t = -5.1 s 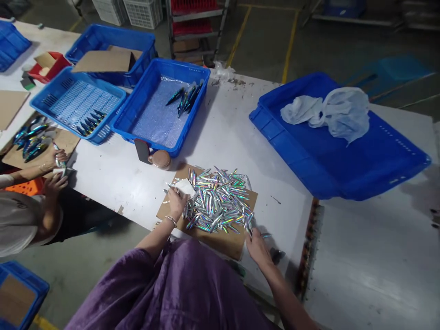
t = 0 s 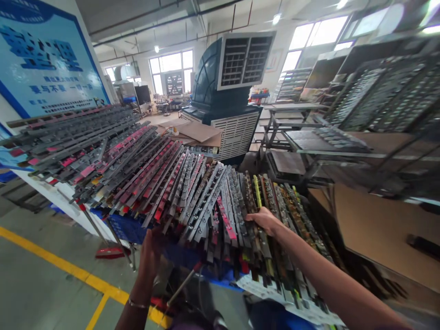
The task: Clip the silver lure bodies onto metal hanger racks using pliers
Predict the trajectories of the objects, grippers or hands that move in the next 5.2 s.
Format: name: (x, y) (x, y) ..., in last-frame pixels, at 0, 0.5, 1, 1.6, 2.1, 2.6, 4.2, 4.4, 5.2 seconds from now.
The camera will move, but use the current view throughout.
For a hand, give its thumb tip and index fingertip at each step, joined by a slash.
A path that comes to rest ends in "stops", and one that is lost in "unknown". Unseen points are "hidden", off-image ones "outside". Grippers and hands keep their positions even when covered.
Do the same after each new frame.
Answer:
bundle of metal hanger racks: (261, 215) (254, 199) (188, 194) (159, 191) (158, 184) (164, 188) (155, 180) (161, 170) (192, 168)
right hand: (241, 219)/(245, 215) (242, 207)/(244, 201) (181, 194)/(184, 192) (149, 182)/(151, 181) (151, 185)/(156, 185) (160, 191)/(163, 189) (158, 168)/(146, 176) (162, 169)/(154, 176) (192, 191)/(193, 173)

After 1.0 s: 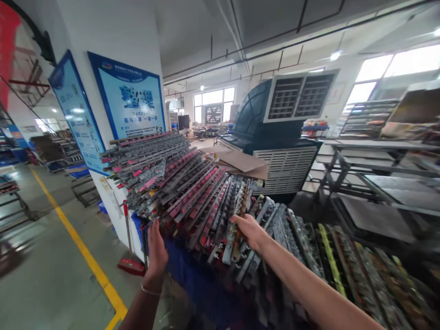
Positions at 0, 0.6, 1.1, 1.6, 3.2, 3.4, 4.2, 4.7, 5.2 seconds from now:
bundle of metal hanger racks: (237, 223) (204, 212) (204, 204) (212, 209) (205, 199) (213, 191) (265, 196) hidden hidden
right hand: (229, 221)/(233, 220) (197, 200)/(198, 200) (198, 204)/(202, 204) (206, 212)/(210, 210) (208, 189)/(196, 194) (212, 190)/(204, 196) (256, 222)/(254, 202) outside unknown

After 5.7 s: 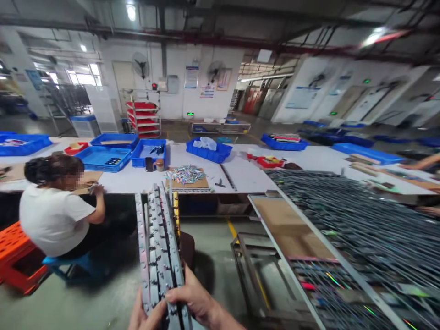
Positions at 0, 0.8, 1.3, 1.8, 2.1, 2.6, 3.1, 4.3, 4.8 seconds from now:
bundle of metal hanger racks: (160, 252) (233, 183) (236, 174) (234, 181) (234, 174) stops
T-shaped metal socket tool: (220, 183) (220, 183) (220, 183) (220, 183) (220, 183) (226, 182) (241, 178) hidden (227, 183)
single metal hanger rack: hidden hidden hidden hidden hidden hidden hidden (224, 170) (212, 166)
right hand: (171, 302)/(167, 261) (237, 184)/(234, 182) (241, 176)/(238, 175) (240, 184)/(242, 179) (235, 177)/(234, 174) (221, 185)/(220, 185) (238, 173)/(239, 173) (229, 180)/(233, 179) (229, 180)/(226, 178)

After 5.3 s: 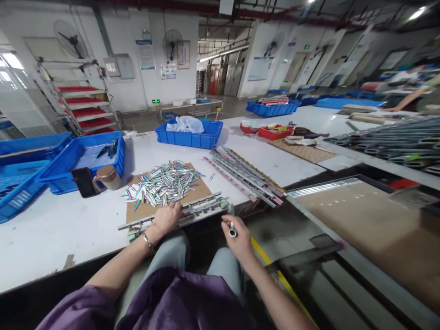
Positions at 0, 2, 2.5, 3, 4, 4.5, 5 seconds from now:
T-shaped metal socket tool: (232, 225) hidden (227, 227) (214, 224) (233, 211) (229, 206) (231, 217)
single metal hanger rack: (172, 212) (192, 210) stops
silver lure body: hidden hidden hidden (210, 185) (238, 185) stops
left hand: (182, 215)/(178, 210) (216, 179)/(212, 177) (207, 181)/(207, 183) (205, 187)/(203, 189) (220, 198)/(219, 200) (218, 197)/(217, 201) (205, 185)/(208, 187)

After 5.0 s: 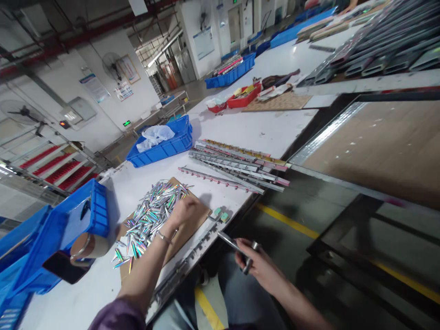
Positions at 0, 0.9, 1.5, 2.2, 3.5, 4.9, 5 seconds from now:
T-shaped metal socket tool: (236, 247) (227, 247) (225, 252) (226, 247) (234, 268) (217, 259) (217, 259)
right hand: (236, 239)/(237, 249) (223, 247)/(219, 244) (225, 244)/(219, 248) (225, 240)/(219, 244) (231, 259)/(229, 266) (219, 262)/(213, 249) (218, 262)/(213, 249)

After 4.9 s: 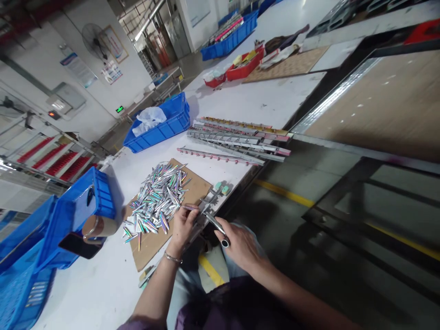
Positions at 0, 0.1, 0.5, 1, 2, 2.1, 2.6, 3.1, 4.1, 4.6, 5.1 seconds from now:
T-shaped metal socket tool: (218, 228) (218, 228) (221, 231) (219, 228) (212, 238) (212, 238) (211, 239) (212, 242) (213, 249) (204, 250) (204, 246)
silver lure body: hidden hidden hidden hidden (172, 214) (174, 216) (179, 219) (188, 217) stops
silver lure body: hidden hidden hidden hidden hidden hidden hidden hidden hidden (170, 226) (180, 227)
left hand: (197, 209)/(197, 209) (197, 209)/(198, 210) (201, 210)/(202, 212) (201, 211)/(203, 213) (178, 216)/(179, 212) (180, 216)/(181, 213) (188, 219)/(188, 219) (194, 219)/(196, 222) (165, 231)/(164, 234) (177, 227)/(179, 228) (185, 229)/(187, 231)
right hand: (220, 230)/(214, 220) (219, 230)/(214, 220) (221, 222)/(214, 225) (217, 224)/(214, 226) (213, 230)/(208, 234) (212, 230)/(207, 235) (213, 242)/(207, 229) unknown

